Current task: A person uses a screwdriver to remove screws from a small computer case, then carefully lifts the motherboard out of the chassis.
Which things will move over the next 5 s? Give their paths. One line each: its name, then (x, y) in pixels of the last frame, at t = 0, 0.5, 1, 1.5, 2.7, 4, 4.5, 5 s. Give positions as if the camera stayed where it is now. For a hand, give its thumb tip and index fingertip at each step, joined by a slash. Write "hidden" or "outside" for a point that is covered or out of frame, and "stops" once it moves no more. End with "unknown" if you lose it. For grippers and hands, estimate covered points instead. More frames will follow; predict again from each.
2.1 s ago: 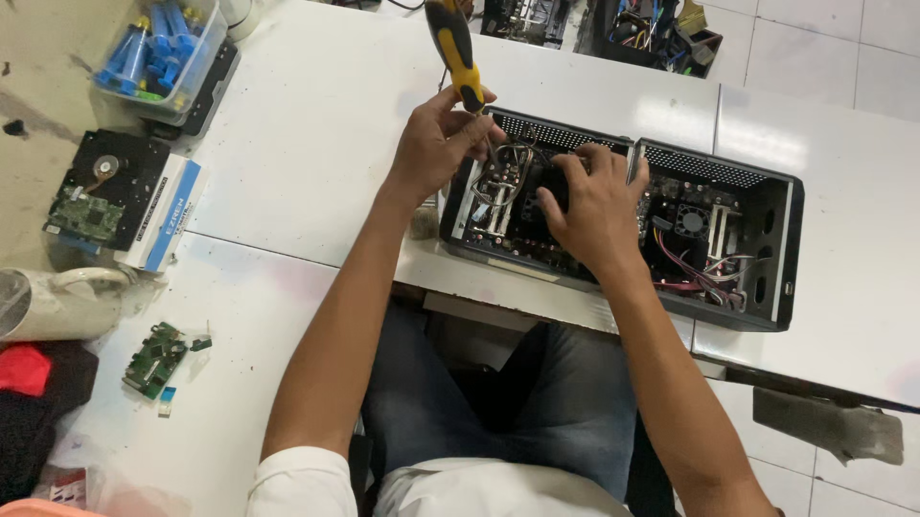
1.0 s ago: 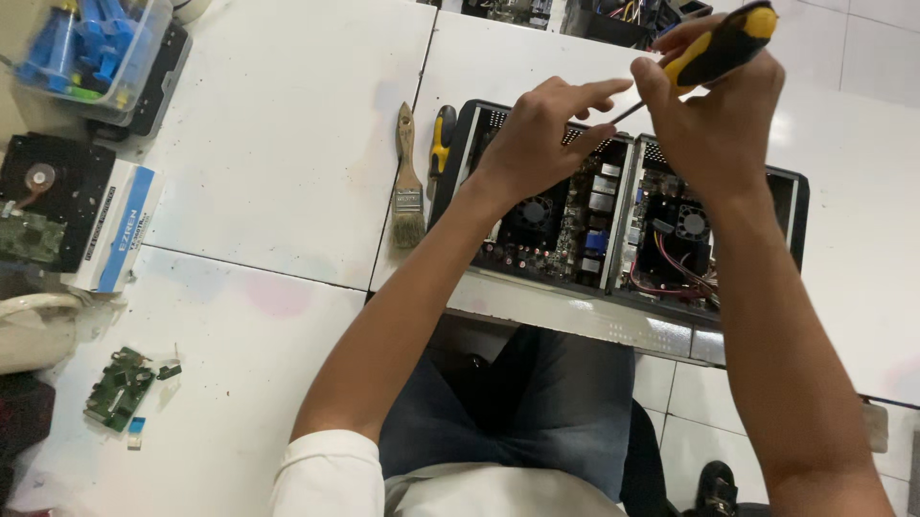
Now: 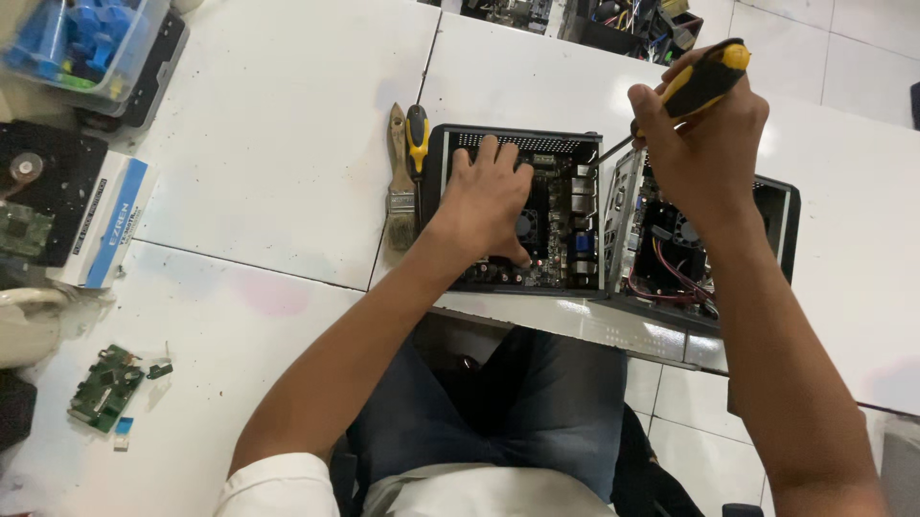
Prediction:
large yellow and black screwdriver: (681, 95) (710, 92) (707, 105) (768, 95) (761, 140) (566, 92) (506, 66) (499, 67)
small open black computer case: (512, 210) (522, 191) (531, 189) (537, 176) (536, 178) (523, 196) stops
left hand: (527, 266)/(517, 186) (534, 247)/(558, 145) (535, 250)/(566, 140) (536, 236)/(584, 123) (541, 229)/(563, 163) (542, 241)/(555, 184) (541, 245)/(553, 190) (539, 245)/(552, 191)
right hand: (636, 87)/(668, 81) (670, 83)/(703, 78) (662, 93)/(690, 93) (728, 69)/(762, 77) (715, 112)/(764, 109) (532, 91)/(578, 63) (479, 81)/(518, 39) (467, 83)/(506, 37)

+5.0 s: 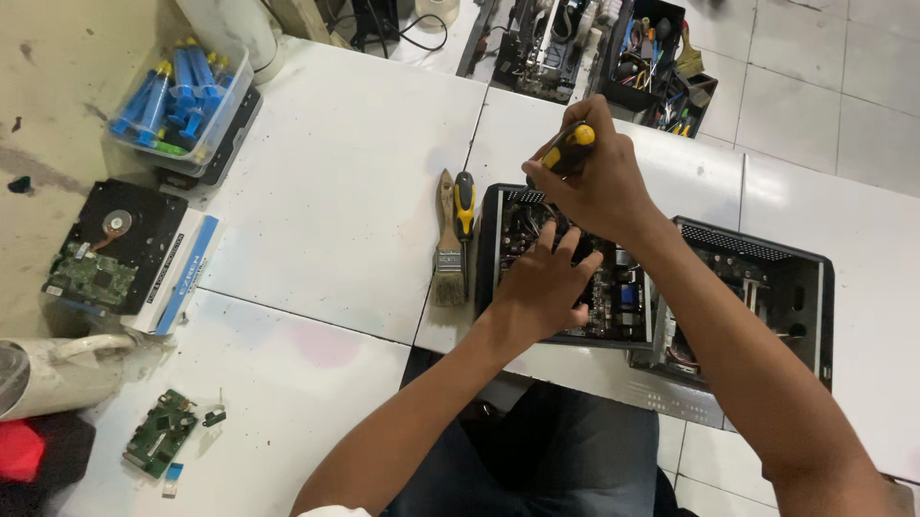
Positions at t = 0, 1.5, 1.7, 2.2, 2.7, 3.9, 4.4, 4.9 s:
large yellow and black screwdriver: (556, 155) (579, 171) (631, 185) (730, 193) (727, 193) (705, 217) (720, 222) (739, 268)
small open black computer case: (565, 266) (567, 272) (574, 274) (559, 265) (547, 227) (556, 231) (563, 263) (554, 256)
left hand: (578, 308)/(593, 258) (584, 317)/(603, 262) (595, 290)/(603, 249) (544, 195)/(549, 185) (490, 179)/(513, 145) (502, 308)/(517, 288) (598, 347)/(611, 261) (605, 329)/(601, 263)
right hand: (526, 167)/(565, 131) (565, 191)/(578, 169) (640, 188)/(638, 169) (745, 209)/(756, 201) (738, 203)/(752, 197) (707, 214)/(739, 215) (727, 213)/(753, 219) (755, 255)/(791, 264)

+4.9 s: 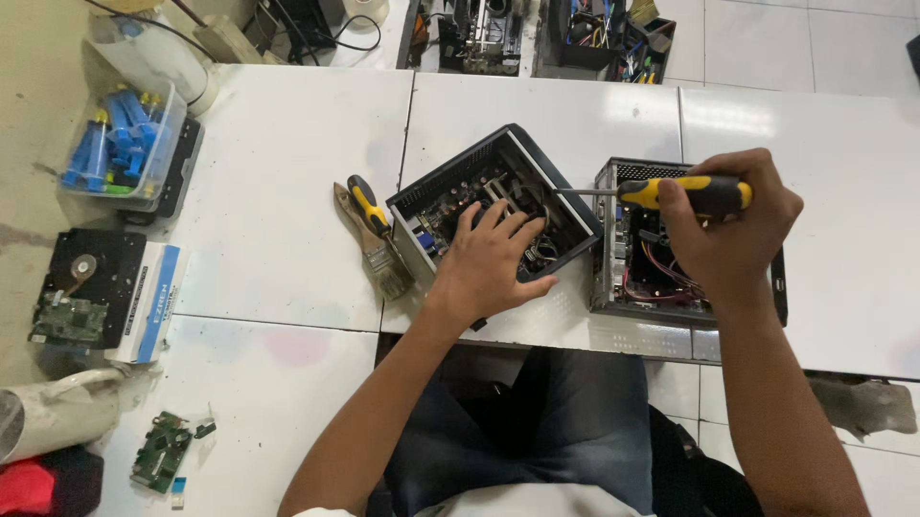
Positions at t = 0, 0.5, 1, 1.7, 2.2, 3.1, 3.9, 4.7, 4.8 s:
large yellow and black screwdriver: (655, 192) (595, 158) (578, 137) (574, 124) (571, 121) (569, 129) (563, 130) stops
small open black computer case: (494, 220) (497, 236) (502, 240) stops
left hand: (555, 281)/(543, 218) (541, 311)/(536, 260) (532, 157)/(546, 136) (558, 162)/(566, 144) (562, 160)/(566, 136) (565, 161)/(557, 144) (565, 168)/(554, 151) (566, 164)/(554, 149) (561, 158)/(550, 158)
right hand: (667, 177)/(702, 178) (584, 147)/(621, 139) (556, 129)/(593, 113) (552, 116)/(588, 103) (551, 109)/(590, 92) (555, 107)/(605, 123) (550, 114)/(565, 116) (569, 114)/(555, 111) (568, 132)/(545, 120)

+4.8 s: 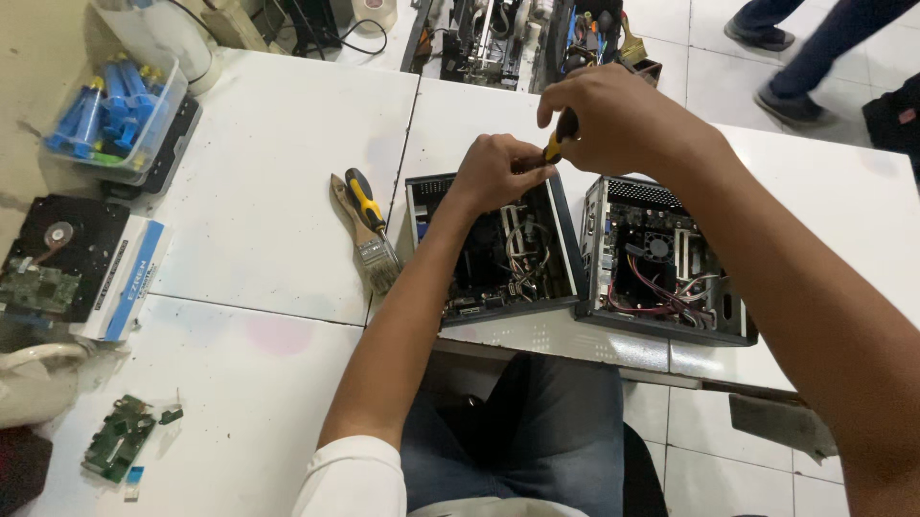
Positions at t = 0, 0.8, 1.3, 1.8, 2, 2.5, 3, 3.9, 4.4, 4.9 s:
large yellow and black screwdriver: (556, 142) (557, 141) (561, 145) (557, 136) (560, 141) (550, 128) (559, 141) (504, 73) (522, 78) (526, 77)
left hand: (555, 170)/(545, 170) (552, 171)/(551, 163) (560, 178)/(554, 153) (549, 167)/(555, 155) (556, 175)/(553, 161) (547, 167)/(550, 158) (555, 176)/(552, 165) (526, 118)/(524, 105) stops
right hand: (565, 143)/(544, 131) (544, 133)/(561, 97) (567, 119)/(560, 135) (561, 143)/(549, 118) (540, 123)/(568, 97) (555, 131)/(538, 95) (557, 135)/(543, 107) (549, 193)/(543, 184) (534, 190)/(543, 181) (525, 204)/(537, 189)

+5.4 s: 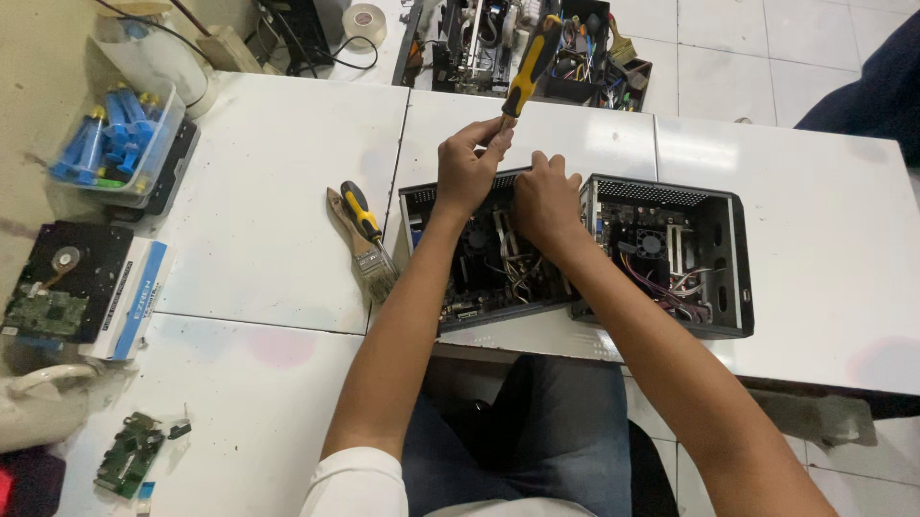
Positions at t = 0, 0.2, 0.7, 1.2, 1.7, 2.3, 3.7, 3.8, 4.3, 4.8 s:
large yellow and black screwdriver: (520, 89) (521, 89) (522, 88) (523, 90) (502, 78) (452, 70) (551, 127) (534, 136) (484, 144) (460, 142)
left hand: (510, 127)/(511, 116) (511, 126)/(513, 116) (511, 128)/(514, 118) (513, 128)/(513, 119) (495, 113)/(497, 104) (453, 112)/(454, 98) (504, 261)/(480, 225) (504, 261)/(485, 228) (480, 235)/(472, 221) (460, 191)/(459, 174)
right hand: (524, 205)/(531, 193) (519, 205)/(530, 193) (517, 208)/(527, 193) (519, 207)/(527, 192) (531, 158)/(534, 162) (464, 134)/(471, 136) (535, 116)/(561, 95) (522, 129)/(549, 98) (471, 149)/(488, 108) (441, 148)/(457, 110)

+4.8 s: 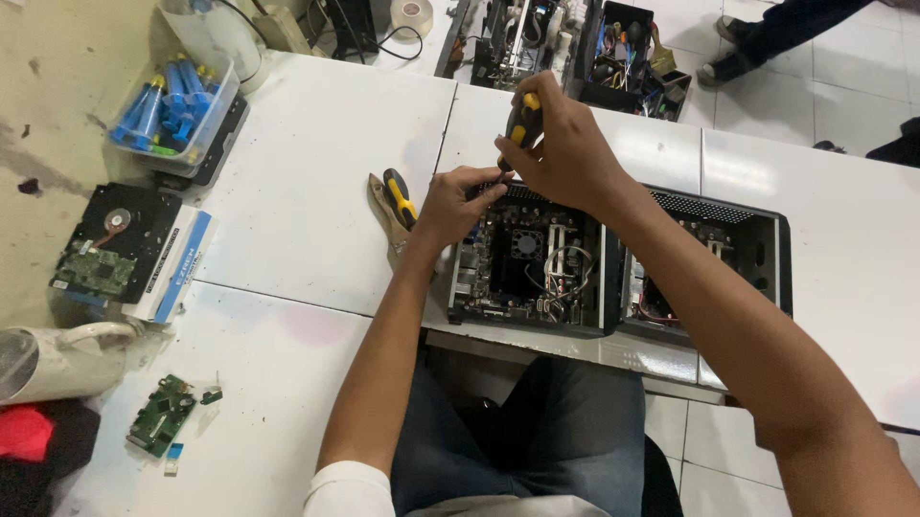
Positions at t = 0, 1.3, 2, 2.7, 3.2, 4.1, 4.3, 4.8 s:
large yellow and black screwdriver: (517, 139) (521, 146) (500, 148) (512, 158) (510, 157) (509, 160) (502, 165) (510, 164)
right hand: (497, 144)/(519, 107) (501, 130)/(521, 108) (510, 141)/(468, 120) (497, 123)/(503, 100) (505, 150)/(498, 130) (498, 131)/(506, 115) (504, 158)/(489, 122) (499, 143)/(497, 115)

